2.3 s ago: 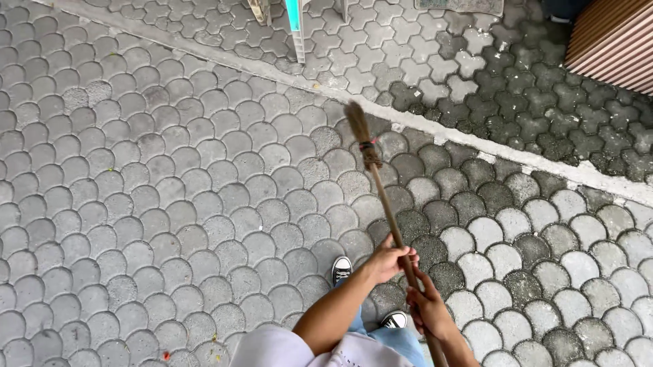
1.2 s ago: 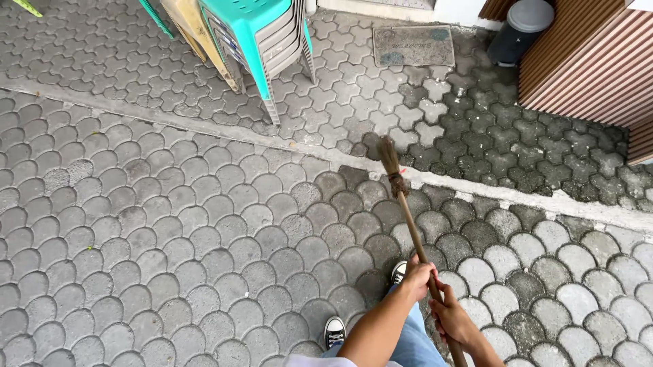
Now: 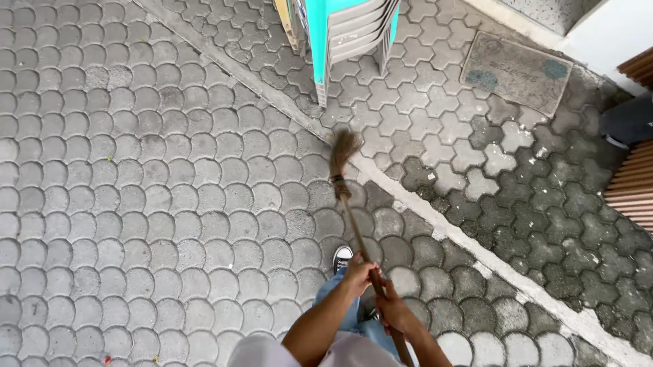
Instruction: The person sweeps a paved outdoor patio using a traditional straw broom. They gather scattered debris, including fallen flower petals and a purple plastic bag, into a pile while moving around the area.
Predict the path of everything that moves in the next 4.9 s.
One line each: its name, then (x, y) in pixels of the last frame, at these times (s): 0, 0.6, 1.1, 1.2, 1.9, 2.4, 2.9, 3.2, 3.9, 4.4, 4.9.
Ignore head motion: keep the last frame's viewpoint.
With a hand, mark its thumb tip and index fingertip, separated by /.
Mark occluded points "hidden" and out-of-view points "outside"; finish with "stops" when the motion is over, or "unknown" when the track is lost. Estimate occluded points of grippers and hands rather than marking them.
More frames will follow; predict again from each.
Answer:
straw broom with wooden handle: (359, 238) (376, 191) (394, 201) (436, 211) (505, 276) (424, 303) (390, 307) (386, 293) (238, 277) (217, 297) (333, 355)
left hand: (376, 266)/(371, 252) (392, 218)/(386, 205) (416, 235)/(410, 223) (456, 255)/(450, 241) (528, 321)/(510, 288) (443, 342)/(432, 312) (412, 347)/(396, 314) (407, 330)/(399, 299) (261, 281)/(274, 282) (230, 276)/(247, 284) (325, 341)/(325, 326)
right hand: (379, 300)/(374, 283) (388, 248)/(392, 230) (419, 269)/(419, 250) (455, 290)/(458, 271) outside/(530, 343) outside/(446, 365) outside outside/(407, 354) (303, 337)/(294, 315) (266, 270)/(277, 270) (335, 307)/(345, 299)

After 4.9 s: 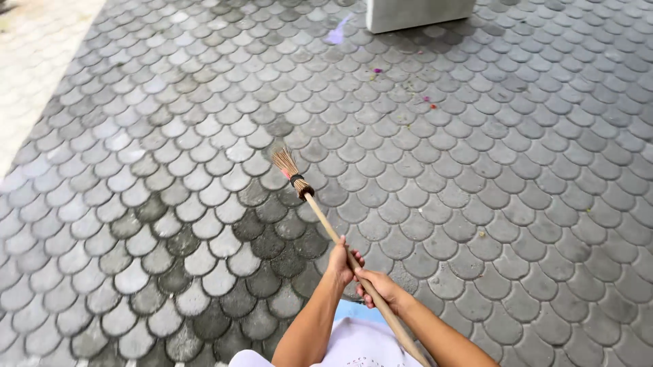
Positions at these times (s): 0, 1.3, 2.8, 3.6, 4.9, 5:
straw broom with wooden handle: (333, 234) outside outside outside (495, 332) (524, 338)
left hand: (340, 236)/(346, 245) outside outside outside (505, 365)/(495, 352) outside/(518, 358)
right hand: (361, 269)/(356, 280) outside outside outside outside outside

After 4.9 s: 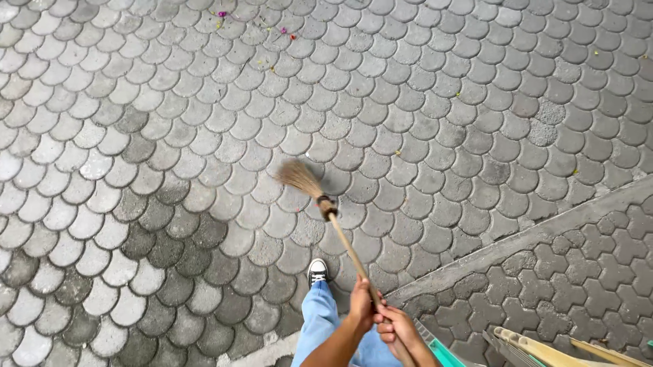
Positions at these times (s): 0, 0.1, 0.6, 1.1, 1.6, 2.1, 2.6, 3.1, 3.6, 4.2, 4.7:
straw broom with wooden handle: (353, 255) (378, 249) (258, 234) (364, 224) (292, 201) (399, 187) (315, 182) (358, 168) (249, 169) (344, 137) (262, 150)
left hand: (365, 281)/(362, 271) (388, 275)/(382, 267) (272, 254)/(267, 244) (369, 244)/(367, 235) (303, 221)/(310, 217) (411, 204)/(401, 199) (332, 195)/(319, 192) (372, 188)/(364, 185) (263, 181)/(256, 179) (354, 157)/(349, 152) (272, 159)/(267, 158)
right hand: (383, 308)/(379, 307) (403, 305)/(401, 304) (291, 276)/(289, 278) (377, 271)/(372, 270) (323, 250)/(320, 251) (427, 228)/(422, 229) (352, 216)/(351, 217) (384, 207)/(382, 208) (284, 199)/(283, 201) (363, 179)/(361, 180) (293, 172)/(294, 175)

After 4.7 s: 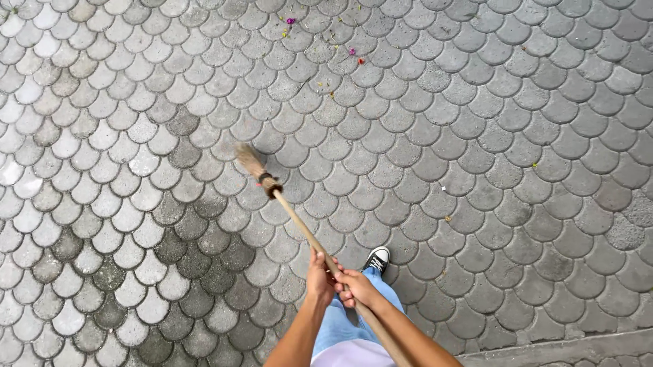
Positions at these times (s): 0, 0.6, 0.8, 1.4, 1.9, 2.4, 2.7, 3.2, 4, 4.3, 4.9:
straw broom with wooden handle: (310, 238) (396, 219) (302, 223) (372, 208) (221, 193) (362, 190) (319, 171) (375, 159) (315, 137) (394, 134) (241, 110)
left hand: (318, 254)/(312, 243) (405, 244)/(396, 228) (312, 237)/(306, 226) (376, 235)/(376, 221) (226, 204)/(224, 197) (365, 215)/(367, 205) (322, 192)/(321, 184) (381, 180)/(376, 174) (320, 150)/(318, 146) (396, 152)/(396, 146) (247, 119)/(244, 118)
right hand: (338, 275)/(338, 278) (418, 273)/(412, 273) (330, 258)/(330, 262) (381, 264)/(377, 264) (245, 221)/(245, 225) (368, 239)/(363, 238) (335, 220)/(333, 227) (391, 198)/(390, 201) (332, 169)/(330, 174) (399, 173)/(394, 178) (263, 138)/(263, 142)

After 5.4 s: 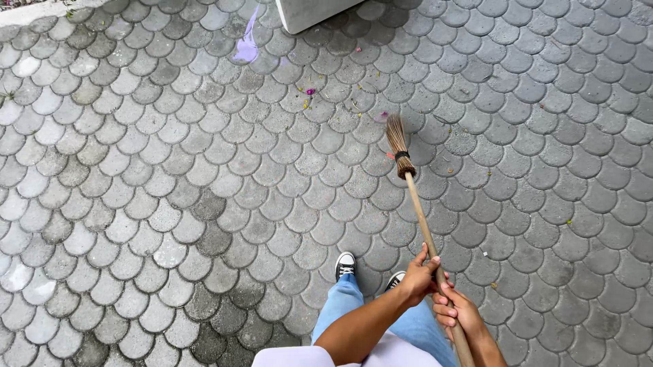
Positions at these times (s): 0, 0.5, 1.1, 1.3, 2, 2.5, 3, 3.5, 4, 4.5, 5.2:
straw broom with wooden handle: (424, 226) (339, 226) (415, 204) (337, 202) (355, 194) (311, 193) (352, 169) (283, 179) (324, 147) (249, 149) (252, 148)
left hand: (437, 260)/(429, 244) (348, 240)/(338, 231) (426, 228)/(413, 215) (347, 217)/(337, 209) (360, 215)/(359, 203) (319, 204)/(310, 197) (359, 183)/(351, 174) (290, 189)/(289, 185) (329, 177)/(329, 171) (250, 151)/(247, 154) (262, 168)/(259, 165)
right hand: (447, 285)/(440, 286) (363, 257)/(366, 265) (442, 249)/(431, 252) (365, 235)/(363, 239) (368, 240)/(358, 241) (334, 222)/(330, 224) (373, 205)/(364, 211) (302, 206)/(303, 214) (330, 199)/(327, 202) (259, 171)/(259, 174) (272, 192)/(270, 194)

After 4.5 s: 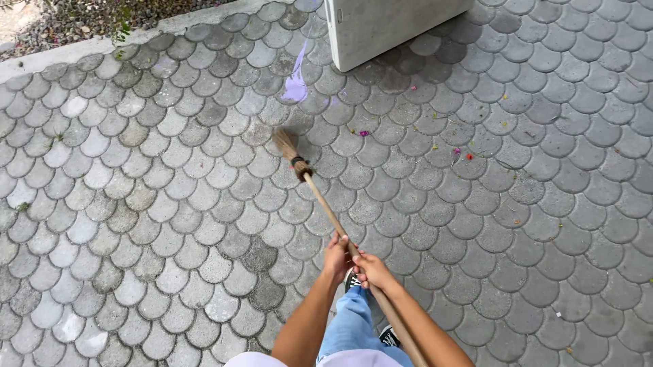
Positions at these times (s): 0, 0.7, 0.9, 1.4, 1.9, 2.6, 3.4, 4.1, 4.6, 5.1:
straw broom with wooden handle: (341, 230) (359, 245) (374, 270) (445, 258) (429, 239) (420, 243) (492, 276) (415, 235) (486, 227) (364, 197)
left hand: (345, 235)/(336, 231) (376, 273)/(364, 260) (388, 288)/(379, 278) (461, 286)/(443, 268) (439, 258)/(428, 249) (429, 277)/(421, 267) (502, 300)/(490, 286) (419, 245)/(406, 240) (494, 250)/(483, 241) (370, 208)/(360, 203)
right hand: (356, 257)/(354, 260) (387, 298)/(383, 298) (402, 312)/(402, 318) (474, 314)/(464, 310) (448, 280)/(444, 284) (437, 302)/(432, 303) (512, 325)/(507, 328) (437, 269)/(438, 269) (497, 272)/(493, 273) (381, 226)/(383, 232)

